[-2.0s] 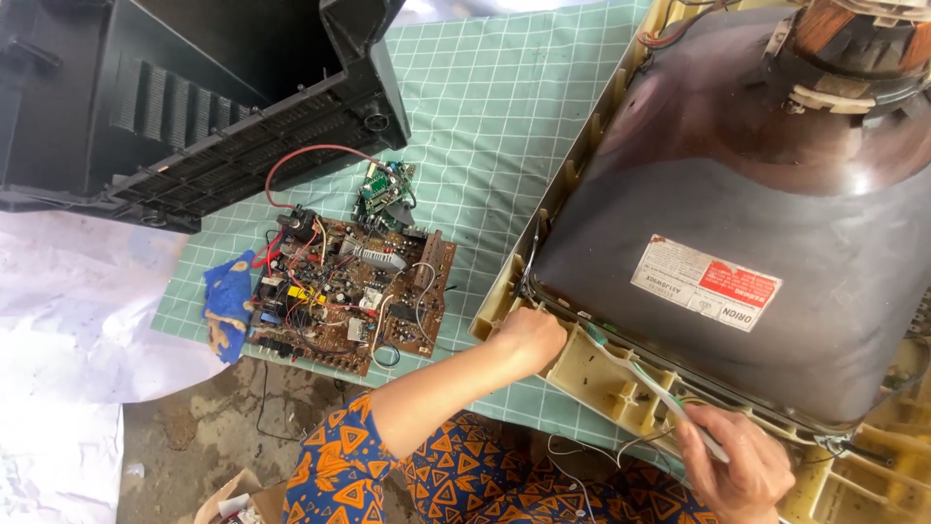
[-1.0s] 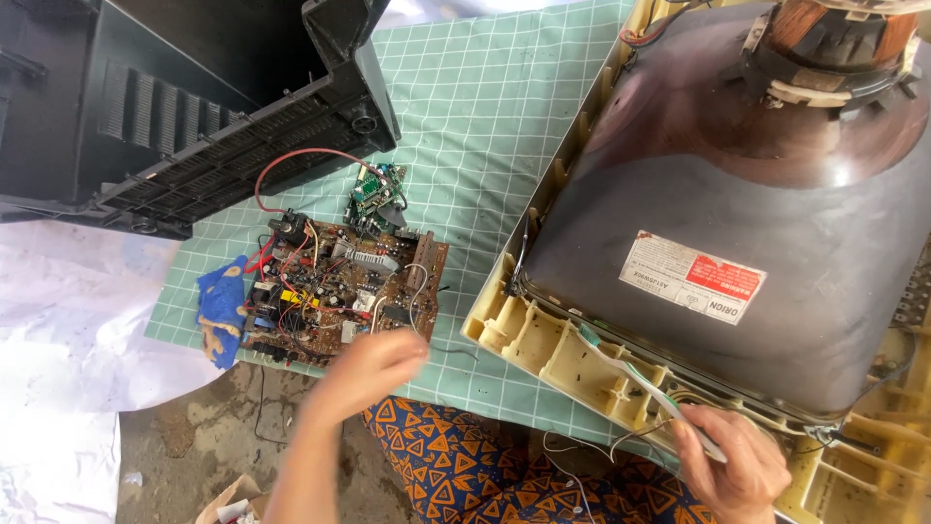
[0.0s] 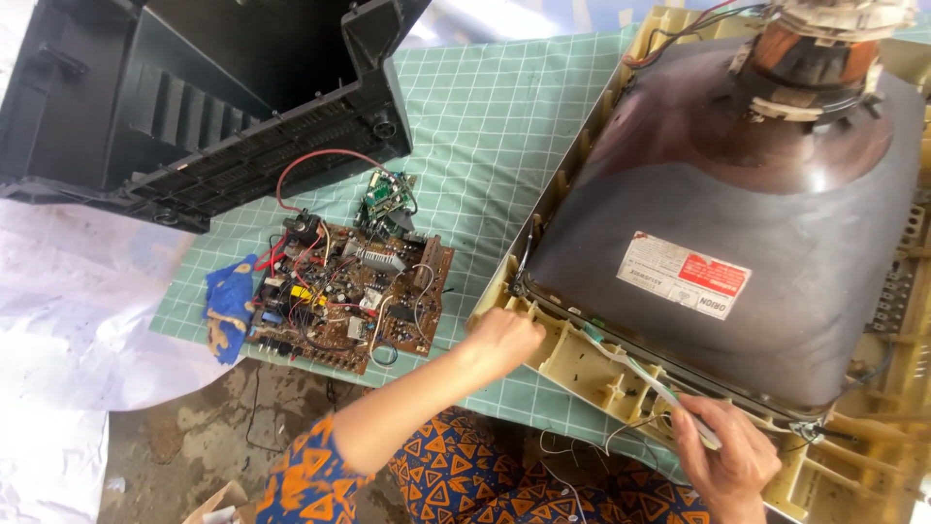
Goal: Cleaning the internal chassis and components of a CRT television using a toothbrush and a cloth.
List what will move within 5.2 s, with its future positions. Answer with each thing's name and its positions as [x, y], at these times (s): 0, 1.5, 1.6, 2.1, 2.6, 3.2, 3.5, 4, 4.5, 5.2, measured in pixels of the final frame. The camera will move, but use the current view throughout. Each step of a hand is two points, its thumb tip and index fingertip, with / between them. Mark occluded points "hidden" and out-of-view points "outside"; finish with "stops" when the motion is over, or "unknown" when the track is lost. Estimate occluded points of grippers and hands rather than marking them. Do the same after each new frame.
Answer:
white and green toothbrush: [652, 383] [650, 387] [652, 388] [652, 389] [652, 387] [652, 384] [654, 381] [685, 411] [698, 417] [707, 417]
left hand: [510, 335]/[517, 339] [527, 335]/[532, 344] [526, 333]/[530, 345] [539, 340]/[541, 347] [475, 354]/[476, 354] [369, 387]/[363, 397] [563, 368]/[559, 370] [587, 373]/[586, 374] [613, 374]/[616, 363] [612, 399]/[609, 401]
right hand: [676, 410]/[687, 402] [673, 411]/[683, 404] [674, 411]/[684, 404] [672, 411]/[683, 404] [675, 411]/[682, 404] [673, 408]/[685, 402] [679, 407]/[687, 399] [722, 421]/[719, 433] [743, 458]/[735, 449] [742, 463]/[747, 451]

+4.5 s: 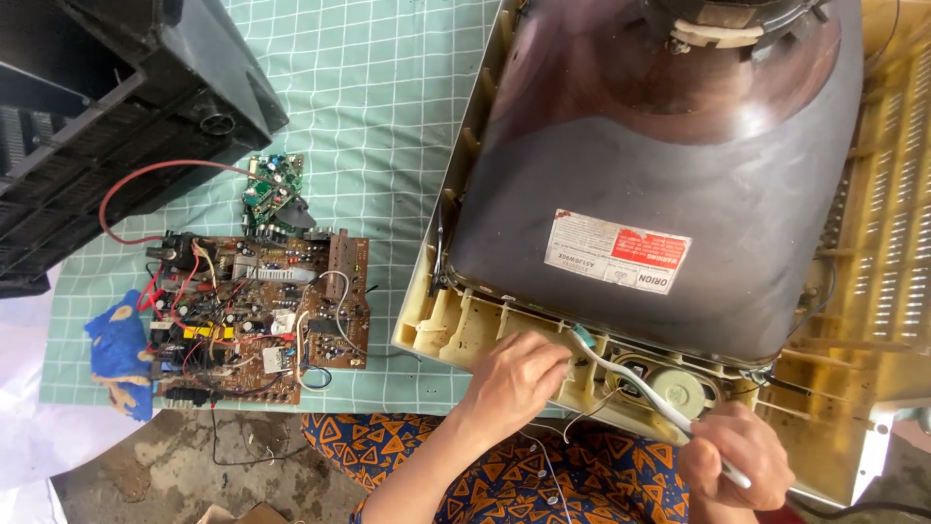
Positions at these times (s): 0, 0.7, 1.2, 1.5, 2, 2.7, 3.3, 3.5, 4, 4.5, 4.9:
white and green toothbrush: [659, 403] [669, 407] [667, 411] [681, 413] [633, 406] [524, 376] [523, 372] [523, 372] [526, 370] stops
left hand: [564, 364]/[567, 350] [570, 376]/[566, 376] [575, 370]/[578, 376] [557, 353]/[560, 356] [562, 366]/[560, 331] [544, 358]/[536, 353] [543, 356]/[536, 354] [545, 357]/[538, 352] stops
right hand: [711, 447]/[701, 432] [710, 459]/[714, 438] [718, 467]/[717, 442] [746, 473]/[731, 451] [661, 426]/[657, 422] [599, 370]/[582, 356] [602, 354]/[612, 378] [599, 358]/[613, 377] [610, 357]/[609, 370] [601, 363]/[591, 365] [603, 356]/[606, 373]

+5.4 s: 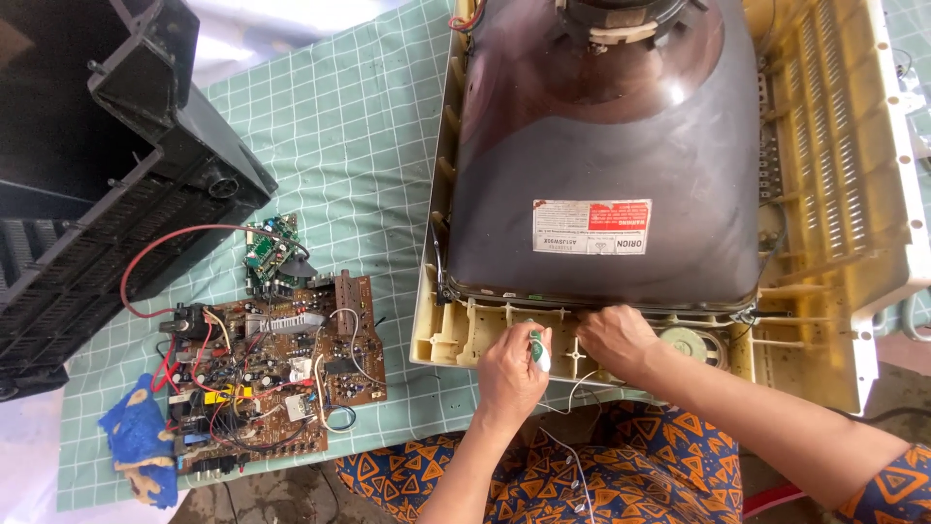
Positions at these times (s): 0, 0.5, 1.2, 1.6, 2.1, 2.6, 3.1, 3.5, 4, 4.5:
white and green toothbrush: [537, 348] [536, 349] [538, 349] [540, 350] [541, 351] [542, 352] [545, 353] [544, 355] [542, 356] [627, 338]
right hand: [599, 337]/[605, 351] [598, 340]/[593, 343] [601, 349]/[610, 355] [601, 345]/[612, 354] [610, 347]/[618, 359] [603, 348]/[609, 355] [620, 349]/[609, 344] [619, 337]/[603, 330] [594, 348]/[602, 330] [621, 343]/[616, 339]

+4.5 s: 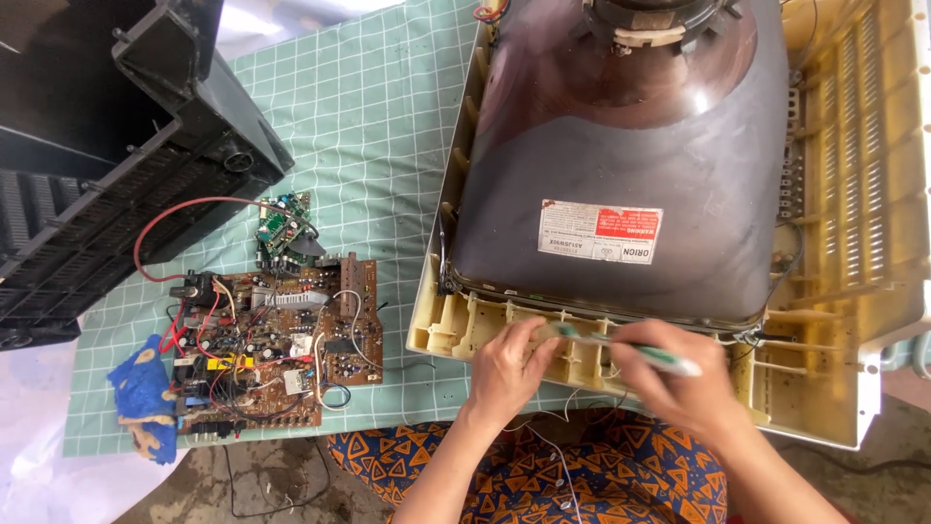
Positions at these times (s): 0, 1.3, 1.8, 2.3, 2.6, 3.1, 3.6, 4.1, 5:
white and green toothbrush: [626, 346] [650, 363] [637, 366] [638, 369] [637, 368] [682, 378] [708, 393] [709, 392] [704, 386]
left hand: [556, 340]/[541, 321] [547, 345]/[536, 335] [556, 338]/[542, 332] [553, 337]/[543, 333] [551, 338]/[539, 331] [556, 337]/[550, 332] [602, 353]/[591, 336] [579, 360]/[577, 375] [566, 369]/[573, 368]
right hand: [619, 351]/[615, 346] [642, 344]/[650, 350] [629, 348]/[642, 362] [630, 348]/[643, 358] [630, 348]/[643, 360] [664, 365]/[662, 366] [701, 381]/[695, 375] [703, 383]/[694, 380] [694, 377]/[688, 374]

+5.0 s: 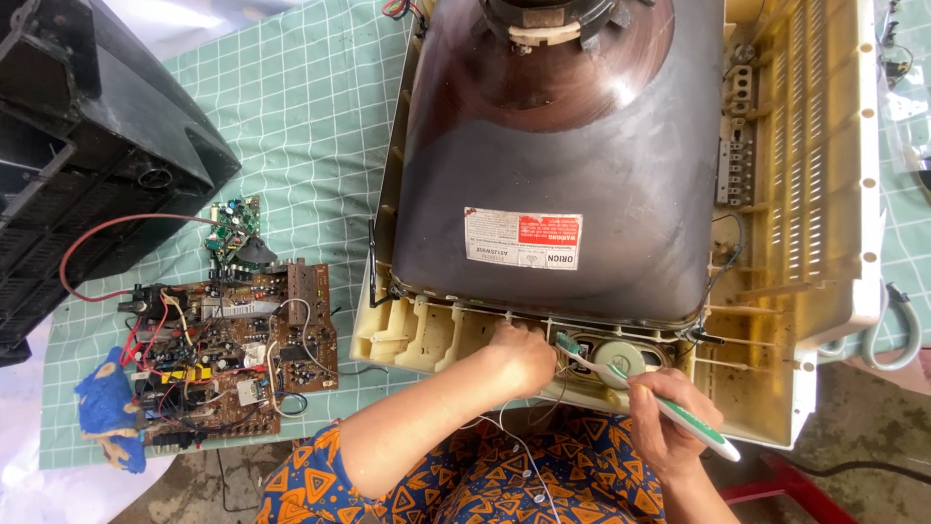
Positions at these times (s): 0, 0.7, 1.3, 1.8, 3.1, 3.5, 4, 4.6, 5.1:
white and green toothbrush: [647, 393] [644, 393] [643, 390] [647, 393] [590, 340] [595, 347] [613, 345] [610, 341] [600, 337]
left hand: [522, 372]/[533, 368] [521, 366]/[529, 373] [524, 372]/[538, 365] [529, 353]/[524, 359] [489, 348]/[482, 345] [487, 349]/[479, 349] [487, 349]/[480, 349] [487, 350]/[481, 348] [496, 355]/[488, 346]
right hand: [637, 385]/[633, 380] [634, 384]/[631, 382] [633, 382]/[630, 378] [641, 388]/[636, 385] [569, 338]/[587, 345] [573, 342]/[590, 349] [593, 331]/[605, 339] [589, 329]/[604, 334] [575, 332]/[587, 334]

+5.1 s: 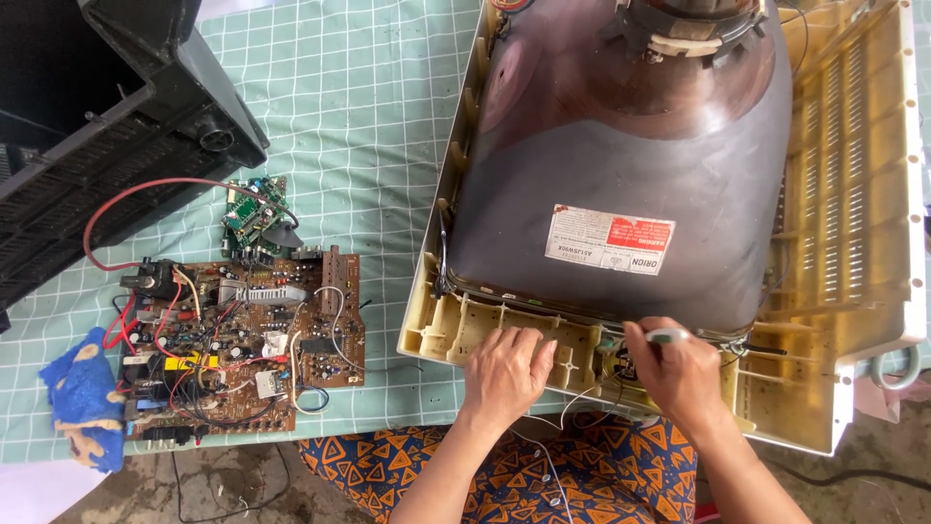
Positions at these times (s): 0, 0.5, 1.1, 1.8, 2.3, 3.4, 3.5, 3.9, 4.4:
white and green toothbrush: [650, 338] [654, 344] [684, 359] [690, 363] [648, 349] [652, 340] [658, 342] [653, 337] [655, 348]
right hand: [626, 331]/[635, 334] [631, 337]/[643, 338] [667, 347]/[674, 349] [674, 350]/[681, 350] [626, 343]/[642, 344] [633, 329]/[644, 335] [634, 330]/[647, 335] [629, 331]/[644, 342] [631, 331]/[647, 349]

